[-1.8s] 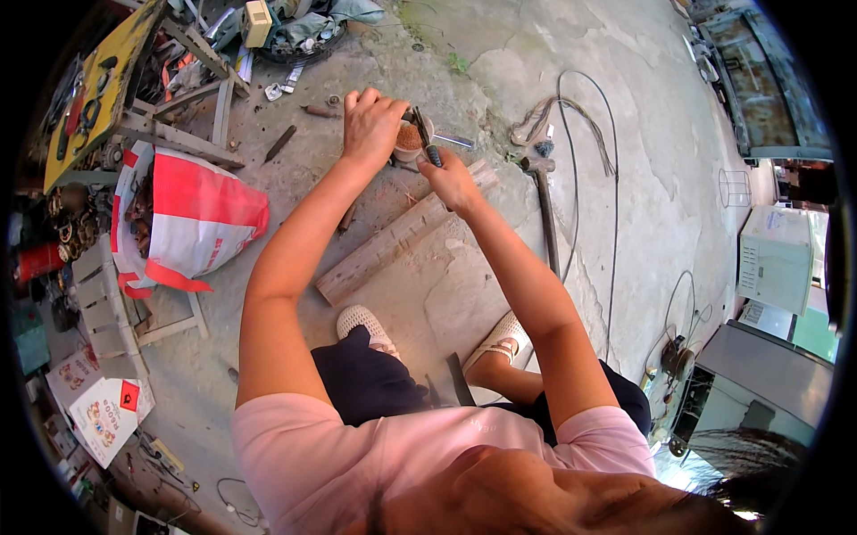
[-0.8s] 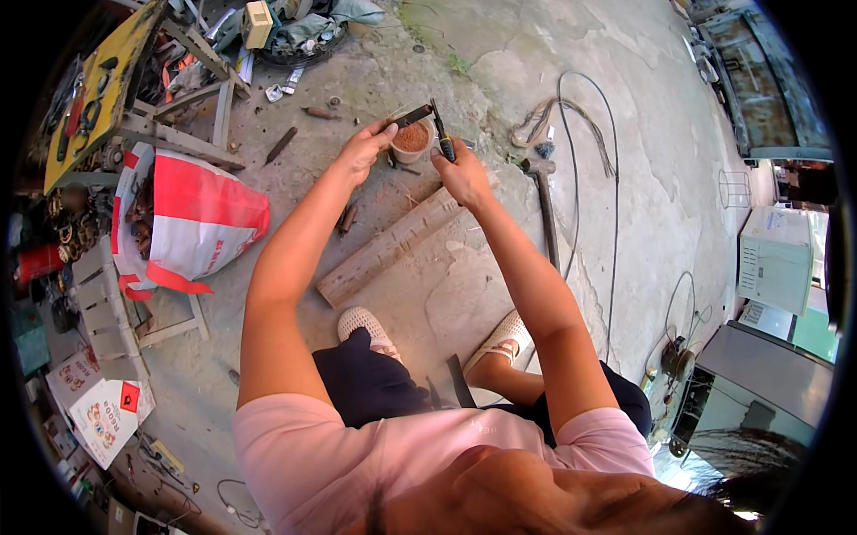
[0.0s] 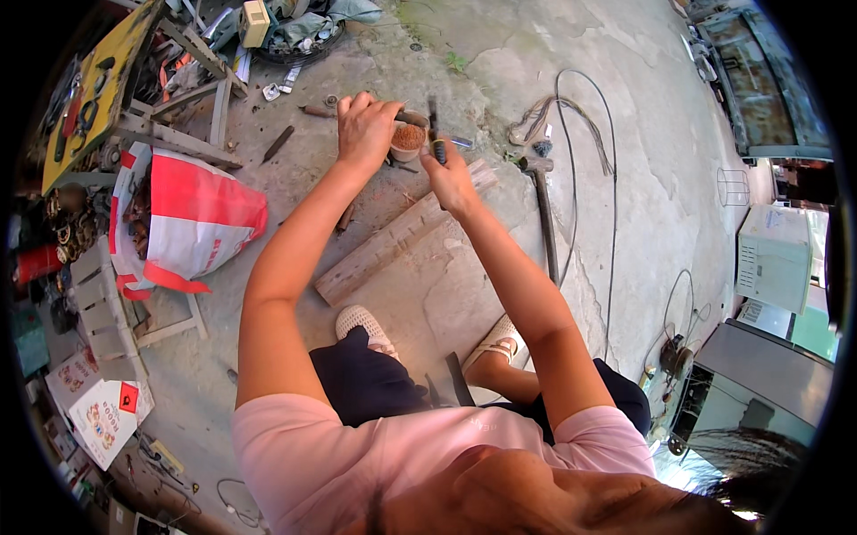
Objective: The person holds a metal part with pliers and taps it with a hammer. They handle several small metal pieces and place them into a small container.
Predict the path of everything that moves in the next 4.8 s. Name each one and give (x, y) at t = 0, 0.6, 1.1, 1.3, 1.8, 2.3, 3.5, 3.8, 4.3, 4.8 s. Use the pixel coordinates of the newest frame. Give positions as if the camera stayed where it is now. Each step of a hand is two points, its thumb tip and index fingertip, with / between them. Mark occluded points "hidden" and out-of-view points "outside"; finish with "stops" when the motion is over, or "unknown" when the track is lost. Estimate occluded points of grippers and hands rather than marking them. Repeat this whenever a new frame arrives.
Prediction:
yellow and black pliers: (435, 134) (462, 132) (443, 135) (479, 131) (432, 155) (428, 183) (399, 204) stops
shiny copper tube with tapered ends: hidden hidden hidden hidden (314, 217) (314, 217) (365, 162) (371, 165) (372, 166) (378, 166)
left hand: (394, 120)/(400, 106) (398, 123)/(394, 117) (398, 123)/(400, 119) (389, 116)/(387, 113) (120, 213)/(106, 217) (307, 199)/(300, 183) (355, 175)/(362, 166) (359, 178)/(366, 168) (362, 179)/(369, 168) (367, 179)/(375, 168)
right hand: (421, 154)/(427, 149) (443, 147)/(451, 143) (441, 153)/(454, 136) (456, 152)/(465, 145) (422, 177)/(427, 169) (418, 198)/(425, 205) (394, 225)/(398, 221) (394, 229)/(396, 219) (393, 229)/(393, 213) (396, 226)/(401, 222)

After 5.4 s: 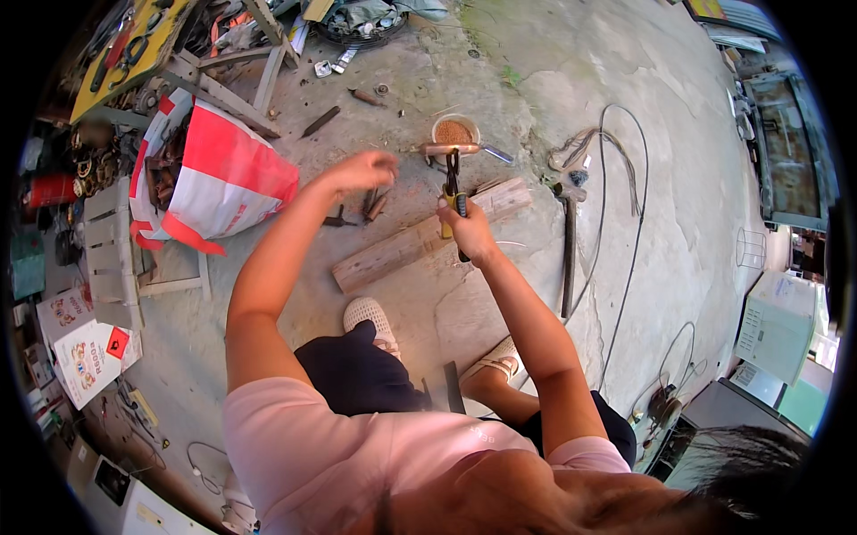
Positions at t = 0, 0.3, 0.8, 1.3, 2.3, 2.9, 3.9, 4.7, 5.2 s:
yellow and black pliers: (454, 191) (457, 187) (464, 181) (461, 181) (462, 180) (462, 181) (481, 182) (482, 167) (486, 157)
shiny copper tube with tapered ends: (451, 148) (457, 145) (466, 138) (466, 138) (463, 140) (462, 142) (479, 138) (471, 130) (472, 120)
left hand: (400, 180)/(399, 164) (463, 267)/(459, 219) (471, 257)/(462, 218) (461, 254)/(451, 229) (462, 258)/(455, 225) (460, 257)/(452, 234) (431, 180)/(422, 177) (449, 148)/(443, 148) (451, 138)/(442, 139)
right hand: (439, 205)/(442, 213) (444, 196)/(445, 206) (450, 193)/(445, 197) (442, 193)/(443, 202) (445, 192)/(442, 191) (446, 189)/(445, 199) (466, 194)/(467, 195) (482, 185)/(489, 178) (486, 171)/(497, 169)

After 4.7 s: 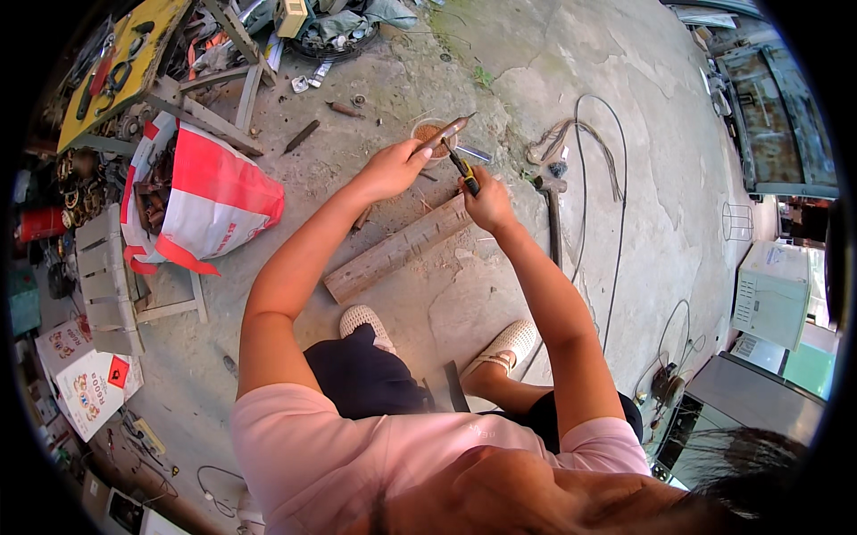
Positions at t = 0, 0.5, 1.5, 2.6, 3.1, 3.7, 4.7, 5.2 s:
yellow and black pliers: (462, 167) (465, 158) (462, 160) (460, 165) (456, 163) (460, 162) (466, 154) (466, 150)
shiny copper tube with tapered ends: (447, 132) (448, 123) (431, 118) (433, 124) (434, 123) (430, 125) (436, 117) (433, 118)
left hand: (428, 151)/(422, 152) (429, 142)/(421, 144) (417, 127)/(417, 140) (422, 136)/(407, 134) (424, 134)/(408, 134) (424, 142)/(408, 141) (431, 137)/(416, 139) (430, 139)/(414, 137)
right hand: (463, 184)/(469, 177) (466, 171)/(476, 168) (461, 183)/(465, 188) (452, 188)/(455, 190) (448, 183)/(454, 190) (456, 174)/(464, 176) (460, 166)/(469, 164) (467, 164)/(475, 161)

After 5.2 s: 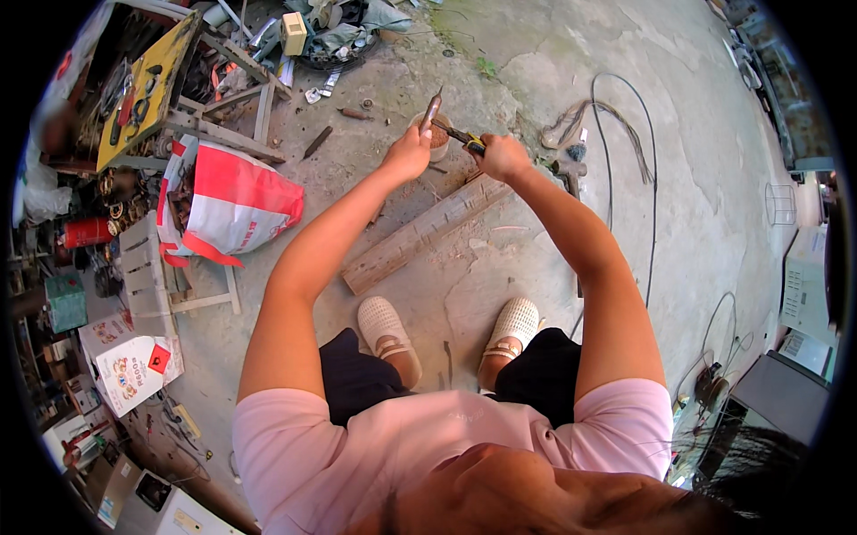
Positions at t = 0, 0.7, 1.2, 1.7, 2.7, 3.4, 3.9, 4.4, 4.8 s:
yellow and black pliers: (465, 138) (474, 146) (474, 224) (489, 256) stops
left hand: (428, 131)/(418, 131) (425, 130)/(419, 133) (417, 131)/(423, 142) (420, 129)/(412, 131) (423, 126)/(412, 131) (422, 133)/(410, 127) (407, 129)/(404, 127) (426, 120)/(423, 97) (423, 133)/(407, 101)
right hand: (471, 153)/(481, 149) (473, 165)/(482, 158) (480, 240)/(485, 206) (448, 128)/(453, 108) (433, 125)/(445, 122) (438, 123)/(446, 114) (438, 116)/(443, 118) (434, 128)/(443, 125) (433, 119)/(439, 115)

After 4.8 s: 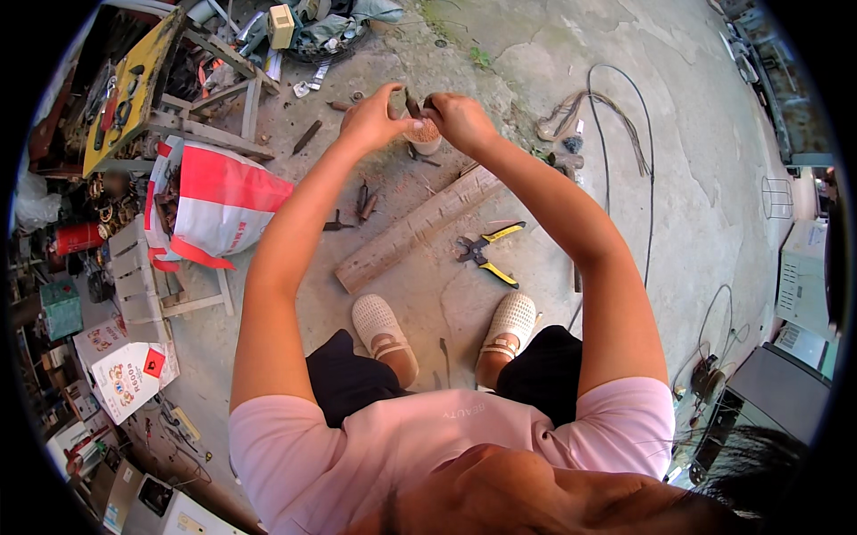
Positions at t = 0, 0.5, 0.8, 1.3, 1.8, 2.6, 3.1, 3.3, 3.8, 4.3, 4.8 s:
yellow and black pliers: (485, 251) (485, 251) (485, 251) (485, 251) (487, 256) (500, 246) (431, 202) stops
shiny copper tube with tapered ends: (412, 104) (416, 107) (396, 112) (144, 198) hidden hidden hidden hidden hidden hidden hidden
dark metal tube with thin prongs: (333, 225) (333, 225) (333, 225) (333, 225) (333, 225) (331, 224) (386, 164) (393, 162) (398, 160) stops
left hand: (416, 126)/(398, 94) (396, 140)/(385, 111) (410, 125)/(396, 111) (158, 177)/(156, 192) (287, 137)/(276, 129) (324, 234)/(322, 223) (383, 178)/(379, 173) (390, 177)/(384, 167) (395, 175)/(389, 167) stops
right hand: (425, 112)/(432, 107) (428, 110)/(435, 106) (416, 118)/(423, 112) (456, 182)/(457, 169) (495, 278)/(498, 226) (523, 264)/(523, 235) (449, 237)/(439, 224) (449, 232)/(436, 211) stops

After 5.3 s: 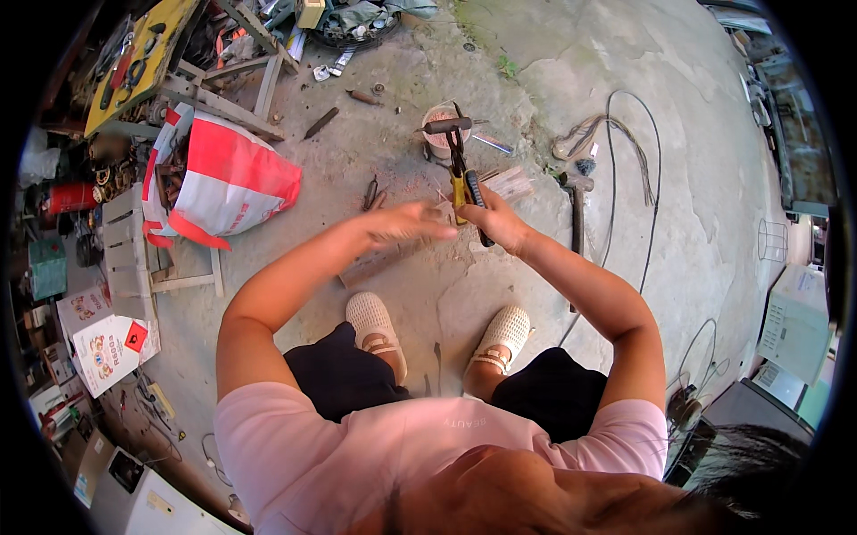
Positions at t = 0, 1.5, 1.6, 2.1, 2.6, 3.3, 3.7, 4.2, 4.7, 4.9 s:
yellow and black pliers: (461, 174) (457, 170) (461, 173) (501, 221) (502, 237) (497, 232) stops
hammer: (577, 225) (577, 225) (577, 225) (577, 225) (577, 225) (583, 225) (558, 241) (527, 243) (550, 231) (519, 239)
dark metal tube with thin prongs: (447, 126) (451, 125) (457, 132) (497, 181) (498, 192) (485, 194) (485, 193) (482, 195) (485, 193) (475, 195)
left hand: (452, 230)/(441, 199) (480, 248)/(462, 214) (482, 251)/(467, 216) (523, 282)/(508, 247) (518, 281)/(501, 254) (518, 274)/(508, 261) (514, 273)/(509, 255) stops
right hand: (460, 212)/(453, 192) (446, 186)/(445, 185) (450, 190)/(448, 191) (485, 226)/(484, 235) (554, 219)/(571, 217) (579, 216)/(576, 223) (556, 260)/(562, 237) (535, 263)/(538, 228) (545, 261)/(552, 226) (526, 262)/(527, 227)

